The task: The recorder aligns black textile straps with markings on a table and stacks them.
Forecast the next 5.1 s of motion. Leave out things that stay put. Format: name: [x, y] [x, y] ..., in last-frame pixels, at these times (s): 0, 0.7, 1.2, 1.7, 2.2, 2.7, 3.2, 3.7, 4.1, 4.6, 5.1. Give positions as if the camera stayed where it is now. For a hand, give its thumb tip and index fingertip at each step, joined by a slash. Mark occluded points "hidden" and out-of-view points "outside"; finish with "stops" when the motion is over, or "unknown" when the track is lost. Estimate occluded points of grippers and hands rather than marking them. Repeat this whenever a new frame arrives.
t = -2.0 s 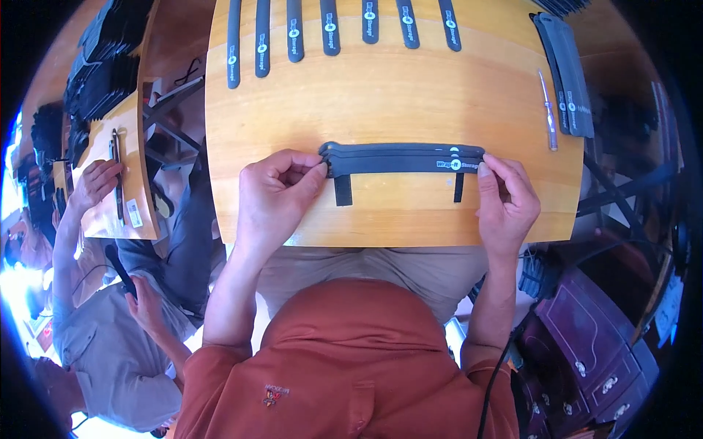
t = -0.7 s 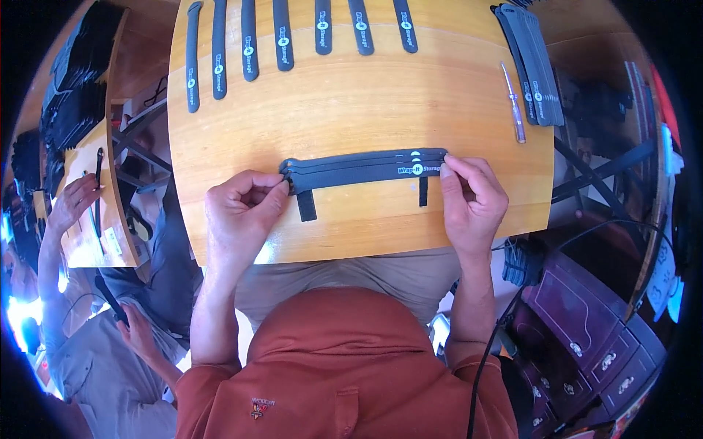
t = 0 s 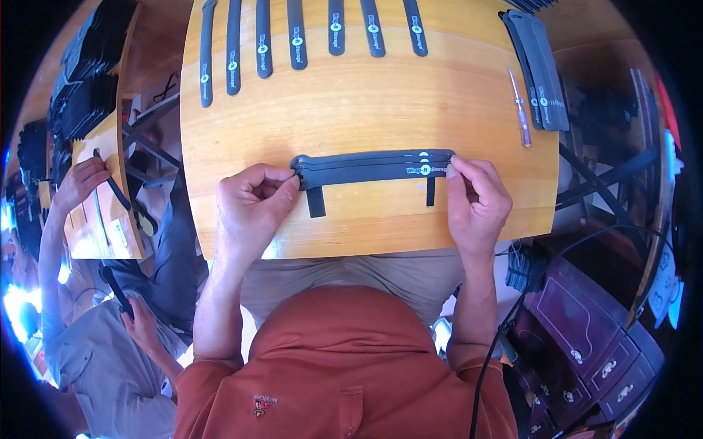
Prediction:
black strap with logo: [415, 21] [415, 21] [415, 21] [415, 21] [415, 21] [415, 21] [422, 10] [493, 152] [503, 229] [425, 412] [394, 326]
left hand: [294, 181]/[293, 181] [291, 179]/[290, 177] [297, 173]/[295, 169] [296, 175]/[291, 166] [328, 220]/[319, 166] [310, 218]/[302, 169] [314, 219]/[299, 169] [309, 216]/[296, 171] [311, 212]/[292, 168] [400, 311]/[433, 300] [335, 268]/[338, 259]
right hand: [452, 169]/[453, 162] [452, 169]/[451, 158] [384, 192]/[389, 158] [349, 205]/[358, 161] [375, 201]/[388, 158] [418, 192]/[434, 155] [425, 71]/[435, 51] [469, 206]/[483, 181] [474, 247]/[477, 238] [445, 349]/[451, 345] [466, 238]/[467, 228]

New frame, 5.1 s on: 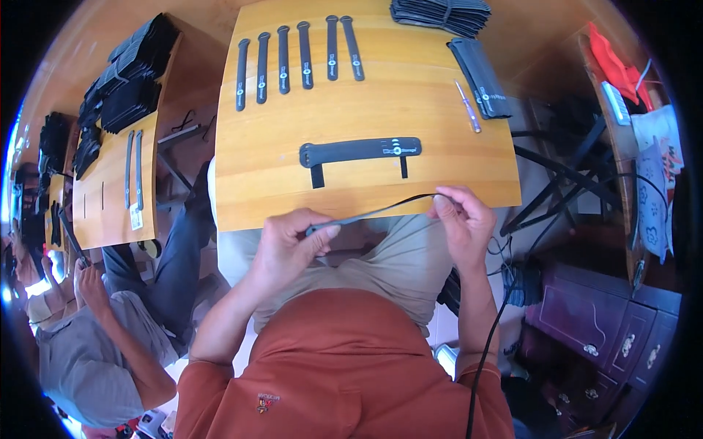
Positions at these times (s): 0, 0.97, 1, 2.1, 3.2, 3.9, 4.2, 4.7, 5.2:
black strap with logo: [376, 212] [360, 159] stops
left hand: [331, 232]/[334, 227] [299, 172]/[301, 170] [300, 172]/[302, 170] [302, 173]/[303, 175] stops
right hand: [437, 198]/[437, 191] [422, 159]/[420, 152] [423, 158]/[421, 152] [427, 159]/[427, 150] [425, 163]/[425, 157] stops

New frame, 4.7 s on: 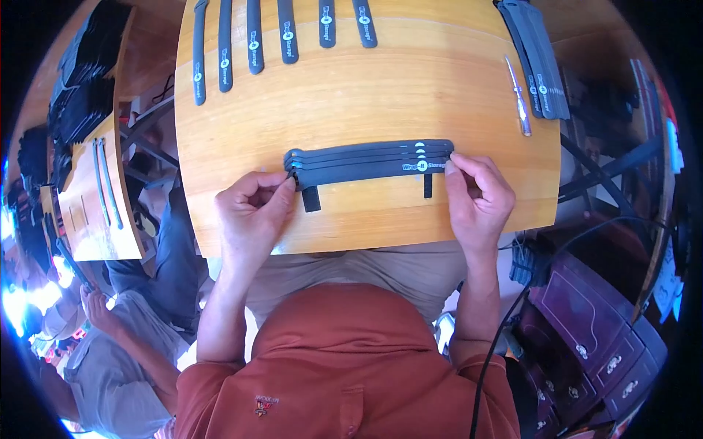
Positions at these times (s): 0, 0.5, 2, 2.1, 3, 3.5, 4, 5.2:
black strap with logo: [364, 19] [364, 19] [364, 19] [364, 19] [364, 19] [364, 19] [364, 19] [485, 175]
left hand: [289, 183]/[289, 182] [288, 182]/[289, 181] [291, 174]/[291, 174] [291, 174]/[291, 174] [327, 199]/[315, 165] [330, 217]/[316, 167] [314, 221]/[300, 171] [314, 220]/[299, 170]
right hand: [452, 166]/[452, 160] [450, 166]/[451, 160] [437, 170]/[440, 154] [429, 172]/[432, 153] [374, 187]/[377, 158] [381, 195]/[394, 156] [408, 151]/[419, 124] [474, 233]/[478, 226]

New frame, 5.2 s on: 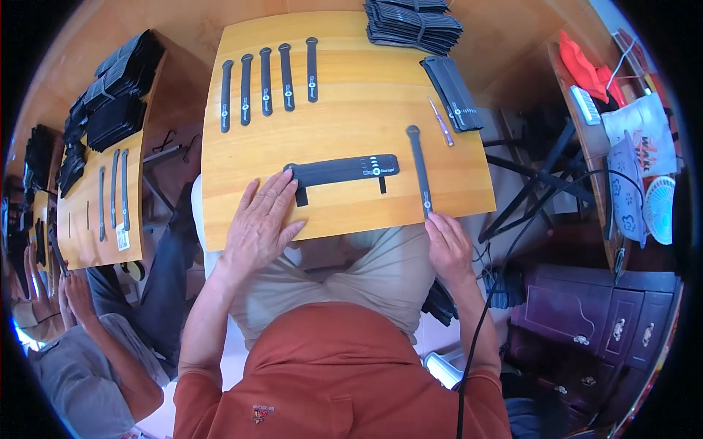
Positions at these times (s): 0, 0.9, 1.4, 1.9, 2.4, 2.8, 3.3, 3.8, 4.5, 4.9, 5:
black strap with logo: [421, 171] [377, 241] [348, 200] [342, 180] stops
left hand: [301, 223]/[292, 183] [320, 259]/[327, 240] [293, 217]/[295, 215] [286, 195]/[287, 194] stops
right hand: [429, 229]/[430, 219] [424, 242]/[424, 227] [407, 190]/[407, 183] [403, 176]/[403, 168] stops

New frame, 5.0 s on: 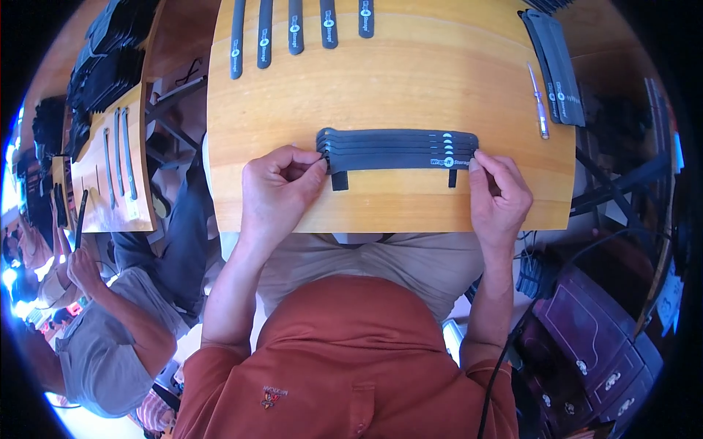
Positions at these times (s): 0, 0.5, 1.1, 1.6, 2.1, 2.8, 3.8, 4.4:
left hand: [321, 164]/[320, 163] [318, 163]/[317, 163] [317, 163]/[316, 163] [321, 162]/[320, 161] [323, 161]/[321, 159] [322, 159]/[319, 156] [335, 209]/[331, 157] [336, 209]/[326, 157]
right hand: [475, 163]/[476, 155] [473, 163]/[476, 156] [473, 163]/[475, 158] [474, 163]/[476, 154] [476, 164]/[477, 154] [400, 187]/[400, 163] [423, 200]/[448, 156] [407, 121]/[413, 95]

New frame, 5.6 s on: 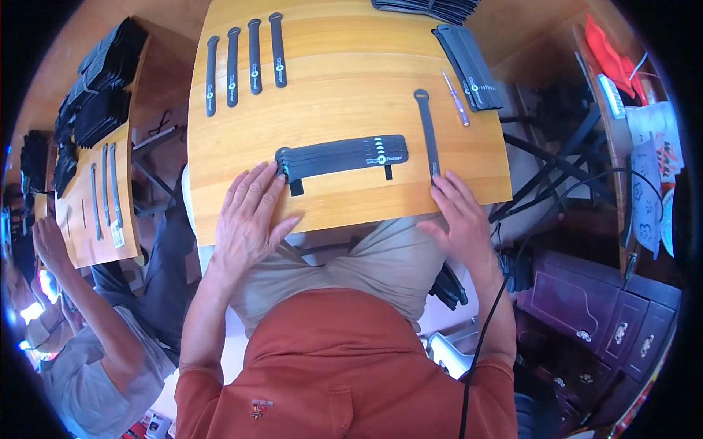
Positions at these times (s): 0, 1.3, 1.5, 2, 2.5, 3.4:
black strap with logo: [429, 137] [352, 224] [346, 208] [342, 183] [341, 172] [341, 168]
left hand: [295, 216]/[279, 175] [300, 240]/[307, 227] [289, 223]/[296, 215] [278, 201]/[280, 196] [280, 187]/[276, 187] [280, 186]/[278, 187]
right hand: [429, 213]/[436, 192] [407, 221]/[408, 208] [411, 200]/[410, 192] [409, 174]/[406, 165] [407, 167]/[407, 158] [409, 165]/[407, 158]

